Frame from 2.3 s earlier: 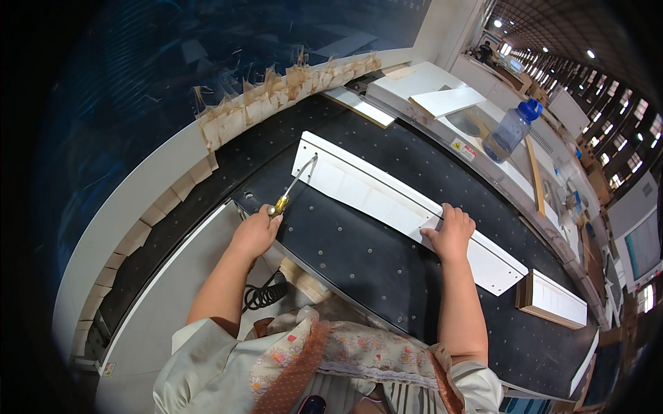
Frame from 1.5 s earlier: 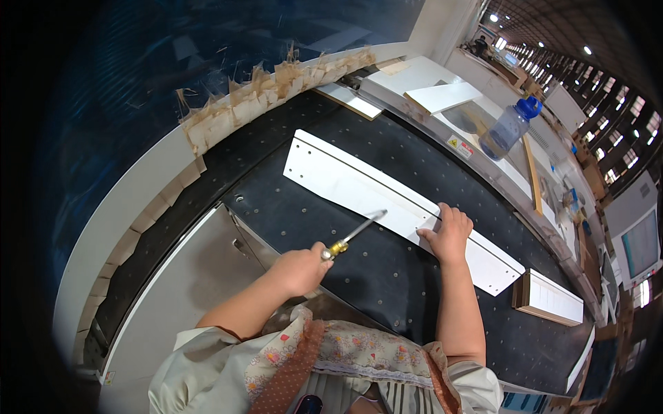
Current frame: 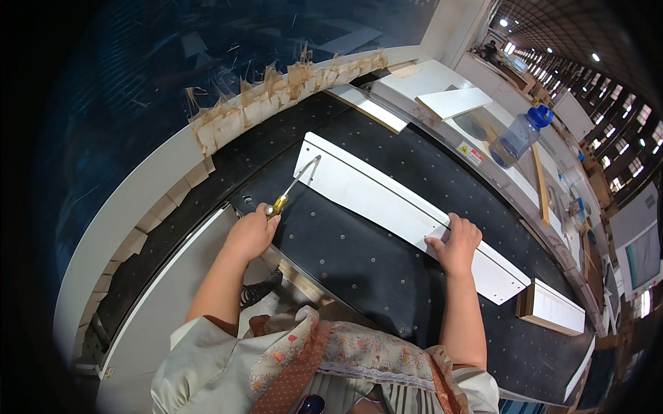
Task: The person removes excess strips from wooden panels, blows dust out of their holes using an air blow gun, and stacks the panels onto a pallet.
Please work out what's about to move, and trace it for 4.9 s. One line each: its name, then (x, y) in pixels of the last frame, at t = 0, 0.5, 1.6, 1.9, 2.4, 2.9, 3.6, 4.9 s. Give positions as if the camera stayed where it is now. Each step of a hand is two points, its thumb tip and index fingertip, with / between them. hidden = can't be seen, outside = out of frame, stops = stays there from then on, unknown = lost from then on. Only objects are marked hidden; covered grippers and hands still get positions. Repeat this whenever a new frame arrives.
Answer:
white curved panel with drilled holes: (410, 213) (412, 216) (413, 213) (413, 213) (413, 212) (421, 216) (426, 225) (531, 252)
brass air blow gun with long nozzle: (281, 203) (270, 195) (266, 210) (267, 208) (265, 209) (303, 234) (354, 248) (396, 281)
left hand: (277, 217)/(265, 214) (267, 209)/(255, 205) (261, 223)/(248, 213) (261, 222)/(248, 212) (261, 222)/(249, 220) (297, 248)/(286, 242) (346, 263)/(336, 255) (383, 295)/(377, 284)

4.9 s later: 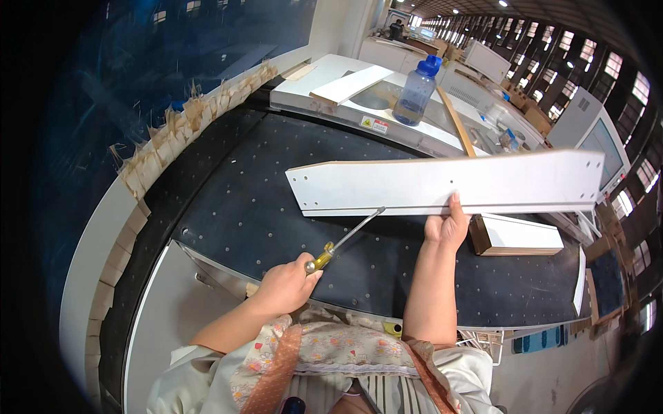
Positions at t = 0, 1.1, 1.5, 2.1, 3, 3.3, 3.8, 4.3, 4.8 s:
white curved panel with drilled holes: (451, 185) (450, 222) (451, 226) (458, 232) (466, 238) (469, 236) (481, 241) (499, 257) (489, 280)
brass air blow gun with long nozzle: (325, 257) (294, 249) (286, 247) (294, 235) (294, 232) (312, 253) (287, 243) (177, 215) (166, 211)
left hand: (317, 273)/(309, 265) (287, 262)/(276, 257) (280, 261)/(269, 255) (285, 249)/(275, 241) (287, 245)/(277, 235) (302, 265)/(291, 259) (281, 256)/(272, 250) (184, 222)/(177, 214) (174, 218)/(166, 211)
right hand: (454, 192)/(468, 182) (476, 231)/(471, 223) (477, 235)/(471, 227) (482, 243)/(479, 234) (491, 249)/(488, 239) (491, 249)/(487, 240) (507, 257)/(501, 247) (528, 281)/(523, 269) (525, 294)/(521, 286)

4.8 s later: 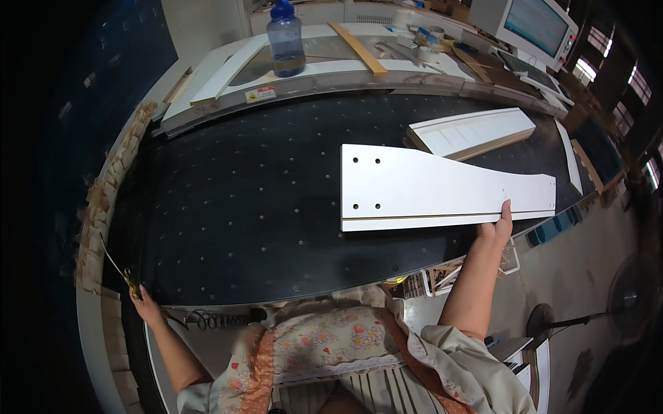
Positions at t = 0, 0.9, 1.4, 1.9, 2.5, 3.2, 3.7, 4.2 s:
white curved panel with drilled holes: (461, 194) (488, 208) (496, 204) (507, 199) stops
brass air blow gun with long nozzle: (131, 284) (129, 283) (133, 290) (137, 295) (132, 306) stops
white grooved panel without holes: (474, 130) (474, 130) (474, 130) (474, 130) (473, 129) (487, 137) (417, 179) (345, 217)
left hand: (139, 285)/(133, 283) (136, 286)/(129, 286) (143, 289)/(138, 288) (151, 297)/(143, 297) (215, 275)/(198, 256) (214, 274)/(201, 260) (256, 249)/(262, 237) (240, 274)/(254, 258)
right hand: (507, 198)/(499, 189) (521, 195)/(522, 197) (446, 234)/(455, 210) (459, 225)/(463, 209) (433, 160)/(452, 144) (456, 160)/(467, 159) (353, 229)/(363, 214) (399, 214)/(388, 207)

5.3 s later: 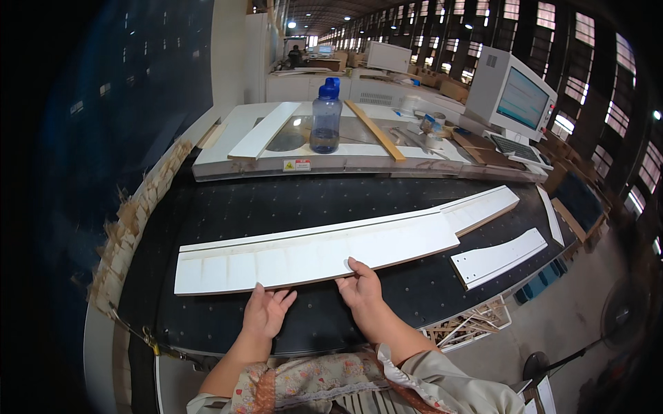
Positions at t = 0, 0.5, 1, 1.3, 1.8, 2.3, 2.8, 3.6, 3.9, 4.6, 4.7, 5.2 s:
white grooved panel without holes: (321, 255) (332, 247) (321, 251) (321, 252) (331, 244) (338, 241) (328, 242) (323, 249) (313, 250) (300, 251) (300, 252) (295, 253)
left hand: (268, 286)/(280, 274) (276, 259)/(288, 251) (274, 263)/(289, 255) (277, 263)/(292, 255) (278, 264)/(299, 252) (285, 265)/(304, 257) (283, 260)/(308, 258) (285, 261)/(307, 263) (285, 262)/(307, 263) (291, 263)/(312, 261) stops
right hand: (351, 260)/(350, 249) (345, 263)/(333, 253) (341, 268)/(330, 265) (345, 268)/(334, 265) (338, 253)/(329, 248) (331, 250)/(320, 247) (326, 252)/(313, 249) (324, 254)/(310, 257) stops

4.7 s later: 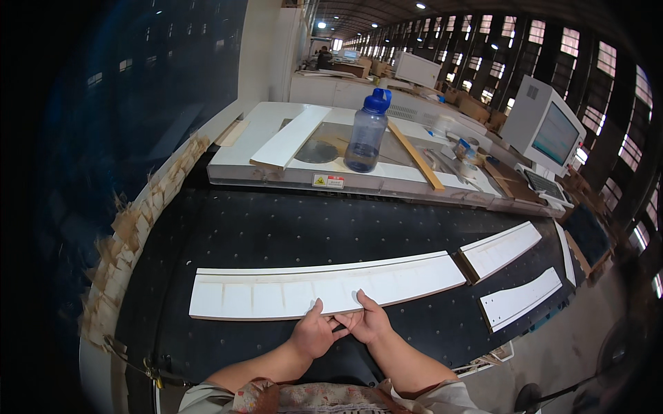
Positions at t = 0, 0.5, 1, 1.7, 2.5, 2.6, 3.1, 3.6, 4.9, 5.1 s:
white grooved panel without holes: (331, 289) (327, 290) (325, 290) (334, 290) (346, 288) (345, 288) (342, 289) (325, 289) stops

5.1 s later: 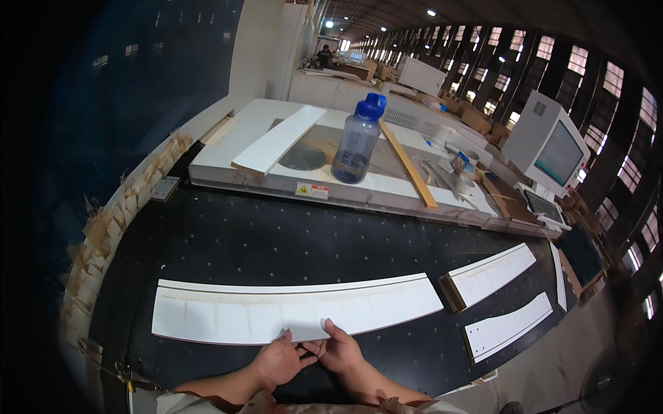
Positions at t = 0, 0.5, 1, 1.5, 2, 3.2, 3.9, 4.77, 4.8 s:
white grooved panel without holes: (298, 313) (304, 310) (313, 299) (316, 302) (304, 306) (315, 306) (353, 303) (398, 266) (403, 268)
left hand: (288, 327)/(311, 327) (289, 328)/(313, 323) (280, 314)/(309, 314) (286, 313)/(313, 315) (295, 319)/(317, 317) (287, 321)/(313, 321) (284, 318)/(314, 320) (235, 260)/(237, 253) (221, 249)/(222, 240)
right hand: (329, 320)/(311, 316) (333, 318)/(313, 315) (328, 311)/(308, 305) (334, 312)/(316, 307) (344, 317)/(322, 309) (333, 316)/(316, 311) (333, 313)/(318, 309) (432, 317)/(424, 303) (435, 319)/(428, 305)

